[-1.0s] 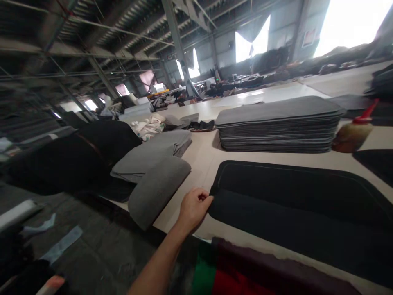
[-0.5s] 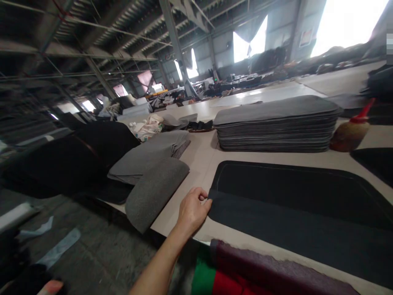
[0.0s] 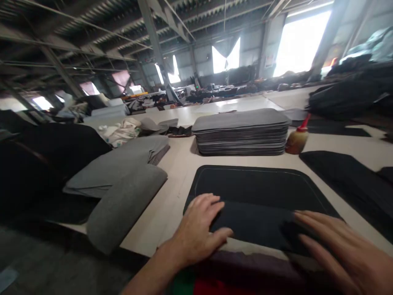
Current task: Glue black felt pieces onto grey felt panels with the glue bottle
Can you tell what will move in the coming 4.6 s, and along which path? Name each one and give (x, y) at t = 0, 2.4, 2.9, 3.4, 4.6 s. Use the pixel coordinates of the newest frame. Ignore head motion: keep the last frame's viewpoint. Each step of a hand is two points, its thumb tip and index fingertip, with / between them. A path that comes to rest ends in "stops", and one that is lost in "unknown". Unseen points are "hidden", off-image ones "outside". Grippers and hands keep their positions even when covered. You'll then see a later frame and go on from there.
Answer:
glue bottle with red nozzle: (297, 140) (310, 129) (258, 179) (233, 201) (203, 208)
right hand: (306, 243)/(293, 217) (296, 130)/(304, 131) (263, 182)/(262, 171) (244, 202)/(239, 189) (211, 195)/(209, 194)

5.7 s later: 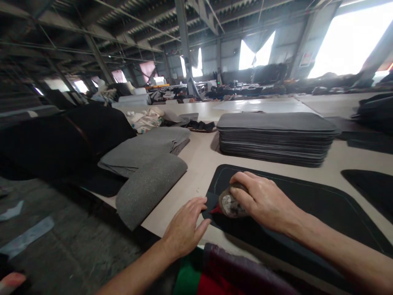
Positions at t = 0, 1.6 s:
glue bottle with red nozzle: (233, 203) outside
right hand: (234, 187)/(231, 188) outside

